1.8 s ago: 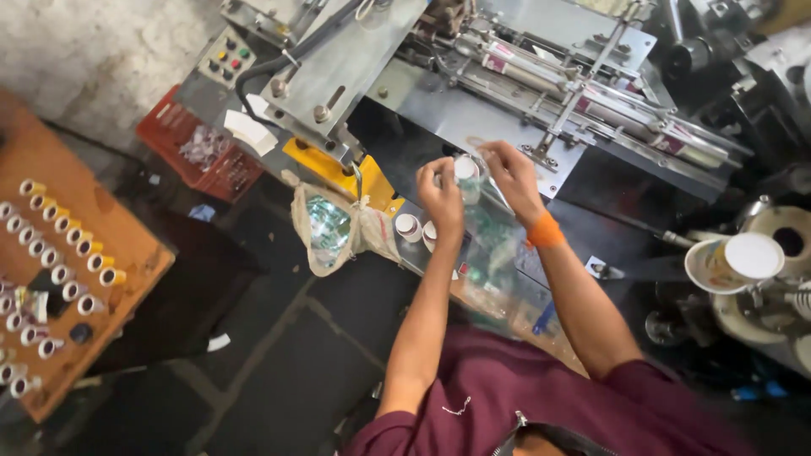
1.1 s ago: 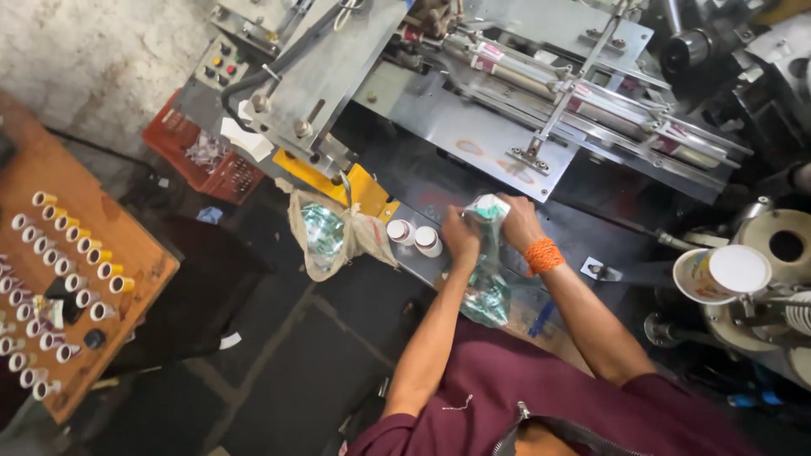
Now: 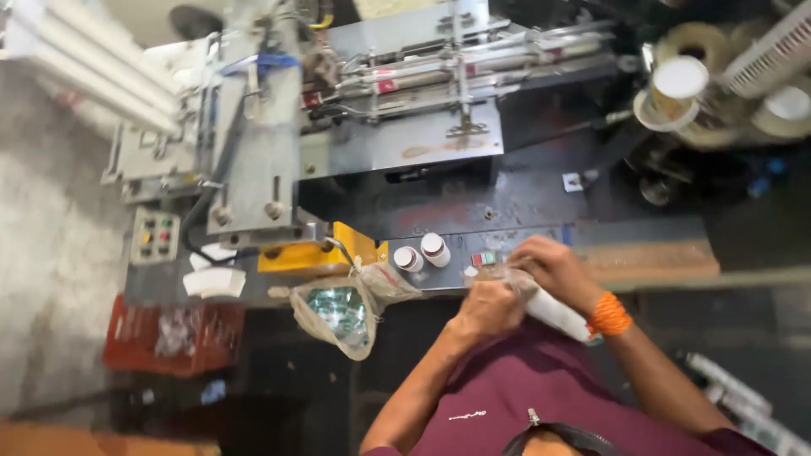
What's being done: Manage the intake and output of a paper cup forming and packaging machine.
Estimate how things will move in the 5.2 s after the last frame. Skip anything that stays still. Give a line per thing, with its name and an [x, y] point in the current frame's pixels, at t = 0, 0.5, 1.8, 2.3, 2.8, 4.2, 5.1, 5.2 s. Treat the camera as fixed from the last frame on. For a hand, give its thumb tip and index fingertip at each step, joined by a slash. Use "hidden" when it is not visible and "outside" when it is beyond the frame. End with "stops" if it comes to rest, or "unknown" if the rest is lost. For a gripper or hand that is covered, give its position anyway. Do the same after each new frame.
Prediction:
tall stack of paper cups: [553, 310] [518, 325] [616, 312] [710, 359] [620, 311] [600, 335] hidden hidden
clear green-printed plastic sleeve: [545, 304] [519, 314] [609, 305] [703, 337] [620, 308] [600, 335] hidden hidden
short stack of maroon paper cups: [408, 261] [408, 261] [408, 261] [408, 261] [408, 261] [408, 261] [418, 234] [427, 229]
stack of maroon paper cups: [436, 250] [436, 250] [436, 250] [436, 250] [436, 250] [436, 250] [481, 243] [493, 238]
left hand: [530, 295]/[528, 291] [514, 315]/[519, 310] [634, 307]/[635, 292] [709, 330]/[687, 266] [596, 283]/[603, 293] [448, 328]/[441, 329] [428, 247]/[407, 239] [431, 247]/[410, 236]
right hand: [520, 264]/[515, 259] [504, 325]/[509, 310] [618, 333]/[613, 290] [707, 284]/[692, 241] [634, 300]/[627, 292] [615, 358]/[606, 331] [512, 243]/[511, 221] [522, 243]/[523, 219]

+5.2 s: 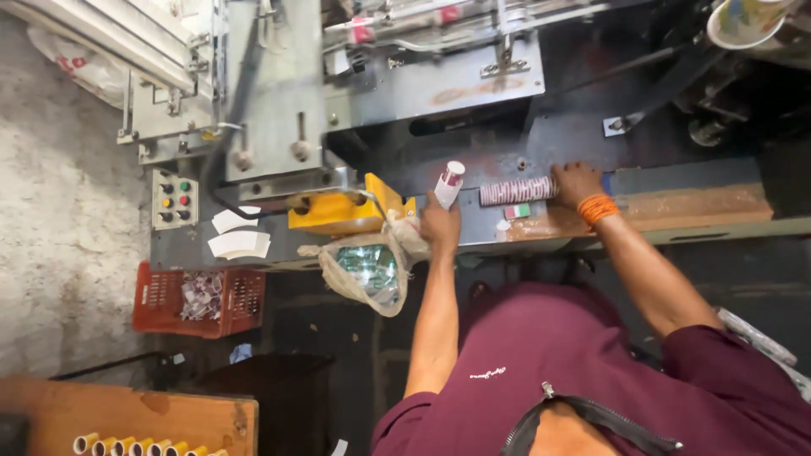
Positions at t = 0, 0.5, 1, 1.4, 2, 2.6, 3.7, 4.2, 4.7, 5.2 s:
short stack of maroon paper cups: [449, 185] [476, 191] [625, 188] [662, 185] [665, 186] [666, 185] [544, 167] hidden hidden hidden
stack of maroon paper cups: [517, 191] [516, 183] [672, 185] [710, 182] [723, 182] [724, 184] [574, 167] [488, 130] [505, 125] [505, 125]
small stack of green paper cups: hidden hidden hidden hidden hidden hidden hidden hidden [511, 218] [548, 223]
left hand: [453, 203]/[431, 193] [463, 208]/[453, 184] [591, 193]/[594, 176] [641, 190]/[623, 194] [642, 195]/[624, 196] [641, 196]/[622, 195] [532, 185]/[504, 160] [501, 155]/[477, 153] [532, 211]/[522, 205] [571, 225]/[558, 198]
right hand: [548, 195]/[549, 170] [549, 191]/[531, 167] [690, 200]/[682, 169] [742, 194]/[732, 165] [668, 202]/[666, 174] [655, 201]/[650, 175] [621, 172]/[621, 140] [494, 121]/[503, 104] [656, 10]/outside outside

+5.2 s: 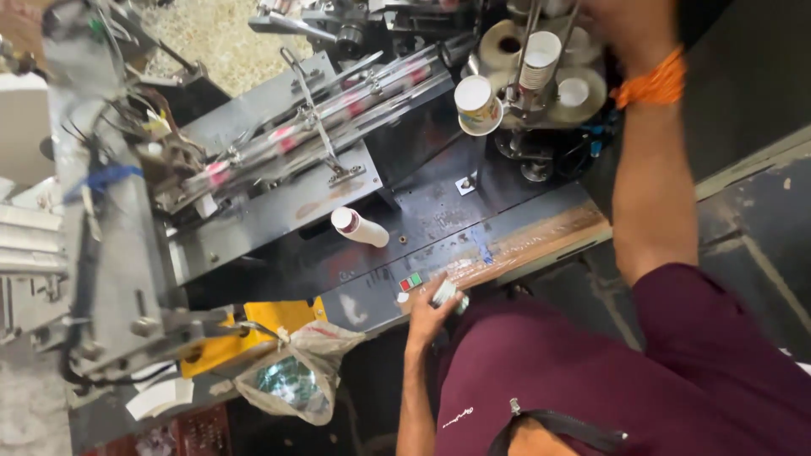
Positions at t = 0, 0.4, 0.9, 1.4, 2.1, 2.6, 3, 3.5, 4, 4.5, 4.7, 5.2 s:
clear green-printed plastic sleeve: hidden hidden hidden hidden hidden hidden [453, 294] [430, 334] [405, 336] [413, 306] [429, 323] [438, 276]
small stack of green paper cups: [449, 296] [481, 273] [460, 257] [508, 245] [511, 242] [476, 249] [467, 242] stops
long stack of pink and green paper cups: hidden hidden [535, 254] [570, 223] [585, 218] [563, 222] stops
left hand: [463, 298]/[449, 273] [490, 269]/[474, 262] [457, 254]/[447, 258] [508, 245]/[502, 244] [520, 246]/[512, 244] [482, 256]/[471, 252] [417, 282]/[405, 269] [404, 311]/[403, 319] [379, 314]/[368, 334] [395, 284]/[397, 293] [396, 303]/[408, 314] [396, 238]/[399, 241]

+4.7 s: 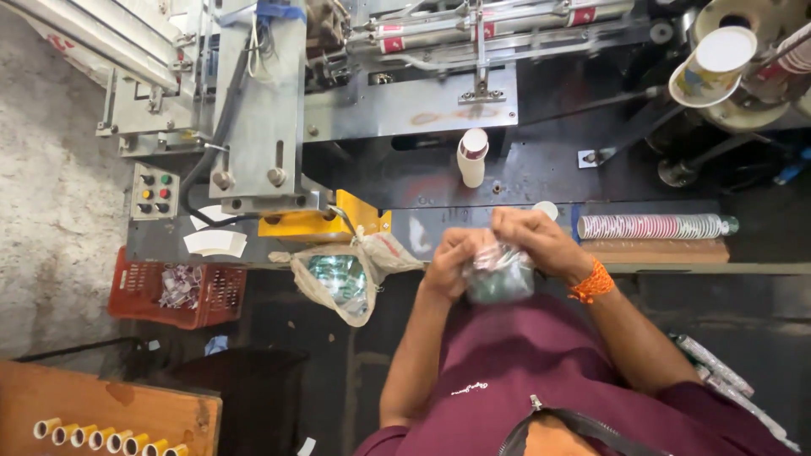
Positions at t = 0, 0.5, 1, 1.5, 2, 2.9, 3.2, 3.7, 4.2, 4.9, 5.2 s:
stack of maroon paper cups: [473, 157] [473, 157] [473, 157] [475, 162] [426, 236] [494, 284] [496, 312] [548, 273] [608, 265] [583, 294] [747, 427]
clear green-printed plastic sleeve: [498, 272] [515, 229] [492, 192] [475, 177] [427, 236] [509, 269] [503, 295] [549, 270] [607, 265] [583, 293] [747, 427]
clear green-printed plastic sleeve: hidden hidden hidden hidden hidden hidden hidden hidden hidden [604, 234] [524, 260]
left hand: [473, 240]/[480, 256] [483, 175]/[485, 180] [466, 151]/[468, 147] [460, 170]/[453, 169] [421, 174]/[421, 179] [489, 283]/[496, 265] [519, 304]/[521, 273] [542, 256]/[541, 262] [596, 244]/[595, 235] [537, 217]/[535, 214] [479, 209]/[489, 209]
right hand: [503, 220]/[510, 241] [519, 160]/[511, 174] [490, 137]/[485, 139] [487, 168]/[492, 164] [450, 172]/[450, 173] [504, 265]/[505, 255] [520, 267]/[520, 255] [565, 274]/[557, 260] [608, 252]/[615, 229] [549, 286]/[555, 248] [626, 331]/[643, 313]

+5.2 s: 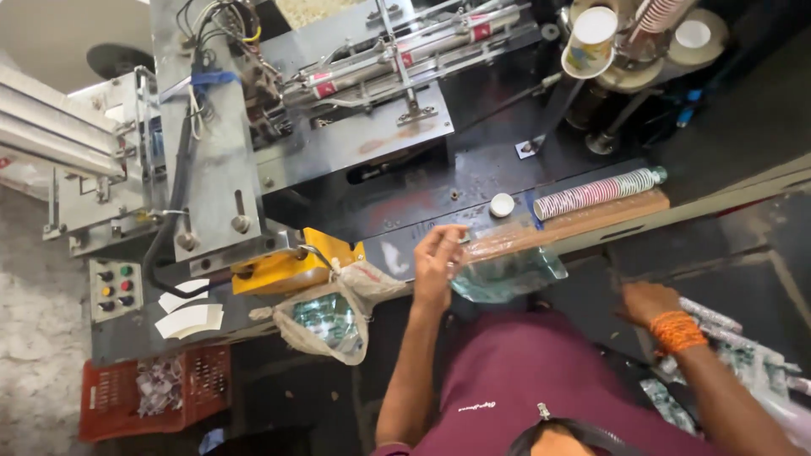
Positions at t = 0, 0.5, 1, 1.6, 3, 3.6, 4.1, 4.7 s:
long stack of pink and green paper cups: [598, 193] [598, 193] [598, 193] [598, 193] [598, 182] [614, 241] [605, 239] [612, 281]
clear green-printed plastic sleeve: [507, 270] [503, 271] [531, 279] [594, 266] [604, 189] [622, 248] [608, 239] [617, 270]
left hand: [453, 234]/[462, 232] [469, 255]/[450, 218] [516, 248]/[513, 253] [581, 221]/[581, 220] [577, 180]/[572, 179] [558, 188]/[557, 192] [596, 257]/[613, 245] [582, 252]/[591, 245]
right hand: [615, 315]/[624, 294] [494, 263]/[490, 249] [532, 265]/[537, 285] [606, 218]/[597, 228] [610, 172]/[601, 176] [601, 169]/[599, 171] [625, 238]/[624, 217] [660, 274]/[655, 256]

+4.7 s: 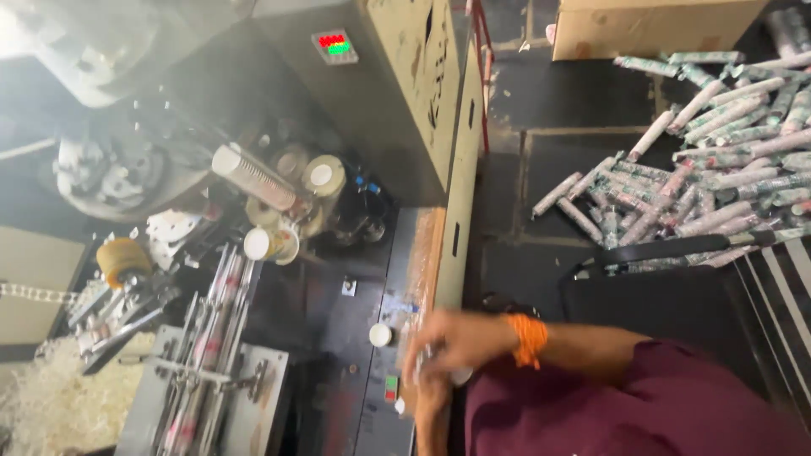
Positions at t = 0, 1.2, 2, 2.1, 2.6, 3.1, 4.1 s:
small stack of green paper cups: [380, 334] [380, 334] [380, 334] [380, 334] [380, 334] [380, 334] [395, 379]
long stack of pink and green paper cups: [446, 367] [434, 296] [479, 297] [485, 299] [697, 213] hidden hidden
clear green-printed plastic sleeve: [437, 361] [435, 294] [481, 290] [487, 291] [698, 209] hidden hidden
left hand: [429, 347]/[430, 333] [435, 305]/[434, 299] [434, 276]/[433, 273] [428, 273]/[428, 272] [365, 348]/[348, 351] [380, 360]/[358, 363] [411, 379]/[382, 369]
right hand: [424, 384]/[409, 377] [446, 302]/[442, 296] [441, 269]/[437, 263] [454, 280]/[445, 271] [537, 225]/[539, 222] [435, 293]/[435, 284] [333, 242]/[330, 234]

